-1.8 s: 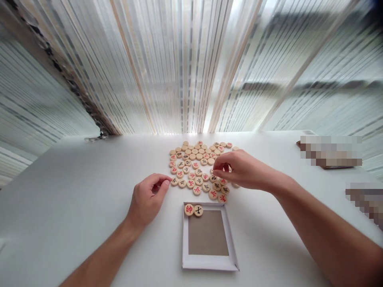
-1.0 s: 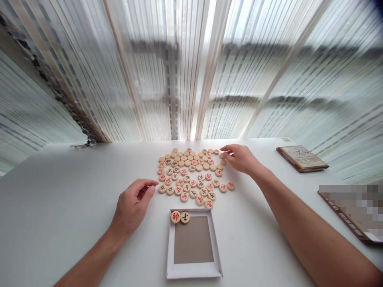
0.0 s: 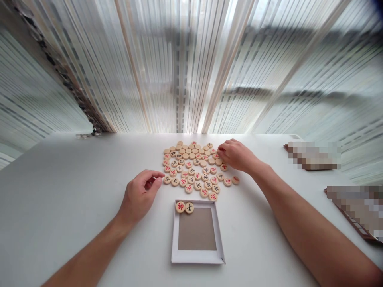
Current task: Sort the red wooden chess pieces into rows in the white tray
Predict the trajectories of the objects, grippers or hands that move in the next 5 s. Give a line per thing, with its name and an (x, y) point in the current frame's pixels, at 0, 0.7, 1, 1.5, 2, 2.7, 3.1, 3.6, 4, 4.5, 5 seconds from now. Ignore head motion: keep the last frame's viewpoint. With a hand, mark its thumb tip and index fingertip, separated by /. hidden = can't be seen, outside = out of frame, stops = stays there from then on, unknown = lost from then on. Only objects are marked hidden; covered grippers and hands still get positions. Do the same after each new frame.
round wooden chess piece with black 士 character: hidden hidden (226, 156) (232, 155) (230, 158) (182, 196) (191, 211) (193, 216) (192, 218) (194, 213) (199, 219)
left hand: (161, 178)/(163, 178) (162, 177)/(163, 178) (161, 178)/(162, 178) (162, 178)/(163, 178) (162, 178)/(163, 178) (181, 201)/(183, 194) (193, 212)/(194, 206) (195, 220)/(196, 215) (194, 218)/(197, 213) (197, 222)/(197, 206) (200, 232)/(207, 212)
right hand: (219, 151)/(218, 154) (227, 148)/(226, 150) (224, 157)/(227, 158) (232, 152)/(235, 156) (229, 157)/(233, 158) (178, 204)/(182, 192) (191, 213)/(189, 203) (189, 228)/(193, 215) (191, 220)/(191, 212) (191, 228)/(190, 203) (189, 235)/(199, 219)

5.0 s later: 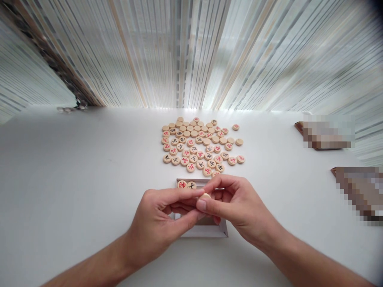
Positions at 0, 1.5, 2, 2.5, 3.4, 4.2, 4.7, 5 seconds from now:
round wooden chess piece with black 士 character: (205, 199) (201, 194) (200, 191) (199, 188) (199, 191) (202, 198) (204, 199) (204, 204)
left hand: (206, 211)/(215, 191) (200, 201)/(202, 186) (198, 200)/(200, 186) (200, 195)/(201, 182) (199, 197)/(198, 187) (205, 209)/(209, 187) (203, 207)/(210, 191) (205, 214)/(215, 198)
right hand: (195, 215)/(205, 198) (201, 199)/(197, 187) (201, 199)/(203, 186) (201, 194)/(197, 175) (201, 193)/(202, 201) (201, 194)/(197, 199) (194, 223)/(200, 199) (196, 210)/(206, 209)

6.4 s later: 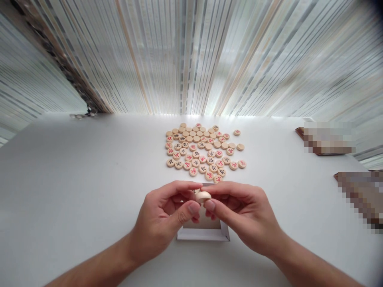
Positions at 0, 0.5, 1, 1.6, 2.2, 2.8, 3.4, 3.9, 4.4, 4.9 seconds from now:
round wooden chess piece with black 士 character: (203, 196) (200, 197) (206, 189) (196, 190) stops
left hand: (201, 204)/(206, 188) (201, 198)/(204, 191) (177, 174)/(184, 175) (182, 175)/(186, 173) (182, 175)/(186, 173) (182, 175)/(185, 174) (182, 175)/(185, 174) (181, 175)/(185, 172) (173, 167)/(176, 167) (167, 154)/(170, 158)
right hand: (201, 207)/(199, 194) (204, 205)/(198, 191) (208, 192)/(209, 188) (199, 194)/(199, 194) (196, 193)/(201, 196) (200, 194)/(202, 194) (199, 193)/(201, 196) (200, 193)/(201, 194) (209, 182)/(208, 187) (222, 158)/(219, 165)

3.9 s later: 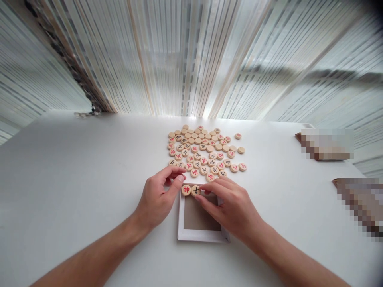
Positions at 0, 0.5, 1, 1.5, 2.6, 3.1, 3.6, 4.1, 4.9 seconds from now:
round wooden chess piece with red 士 character: (223, 142) (223, 142) (223, 142) (221, 141) (205, 153) (203, 162) (206, 163) (210, 164) (210, 168)
left hand: (183, 175)/(186, 173) (175, 167)/(177, 167) (169, 154)/(172, 159) (187, 149)/(191, 153) (194, 156)/(194, 153) (203, 160)/(205, 159) (207, 162)/(211, 160) (213, 166)/(217, 157) (214, 166)/(217, 160)
right hand: (200, 194)/(202, 195) (210, 182)/(208, 188) (223, 160)/(220, 167) (220, 136)/(222, 133) (204, 154)/(202, 151) (203, 159)/(201, 158) (208, 160)/(208, 162) (210, 163)/(212, 162) (207, 168)/(214, 167)

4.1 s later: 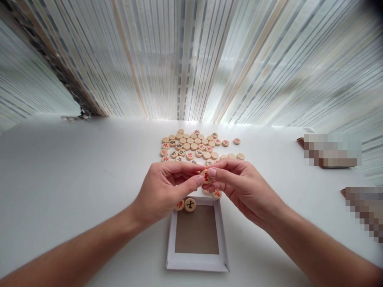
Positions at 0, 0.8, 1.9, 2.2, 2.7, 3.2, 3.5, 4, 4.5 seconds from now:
left hand: (209, 179)/(213, 168) (210, 179)/(214, 172) (210, 186)/(211, 167) (210, 191)/(219, 177) (209, 186)/(214, 169) (209, 192)/(220, 177) (209, 191)/(217, 174) (205, 184)/(212, 169) (204, 180)/(206, 166)
right hand: (204, 177)/(207, 175) (202, 182)/(210, 180) (202, 188)/(199, 171) (202, 190)/(208, 185) (204, 187)/(206, 181) (205, 183)/(208, 188) (205, 190)/(206, 185) (205, 194)/(201, 173) (204, 184)/(204, 166)

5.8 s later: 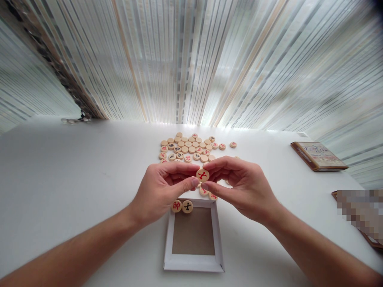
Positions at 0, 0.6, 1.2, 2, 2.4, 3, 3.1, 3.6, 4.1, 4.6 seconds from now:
round wooden chess piece with red 士 character: (202, 175) (203, 176) (202, 181) (205, 184) (204, 179) (205, 182) (205, 181) (202, 177) stops
left hand: (205, 183)/(204, 170) (205, 182)/(204, 172) (208, 183)/(216, 177) (207, 183)/(214, 182) (208, 180)/(211, 176) (210, 183)/(212, 177) (209, 182)/(211, 175) (205, 176)/(205, 170) (209, 178)/(206, 178) (206, 178)/(211, 179)
right hand: (199, 193)/(202, 173) (199, 191)/(202, 175) (199, 186)/(198, 179) (197, 192)/(199, 178) (204, 176)/(196, 168) (200, 188)/(198, 172) (200, 188)/(198, 171) (200, 193)/(198, 170) (199, 187)/(194, 173) (201, 186)/(199, 176)

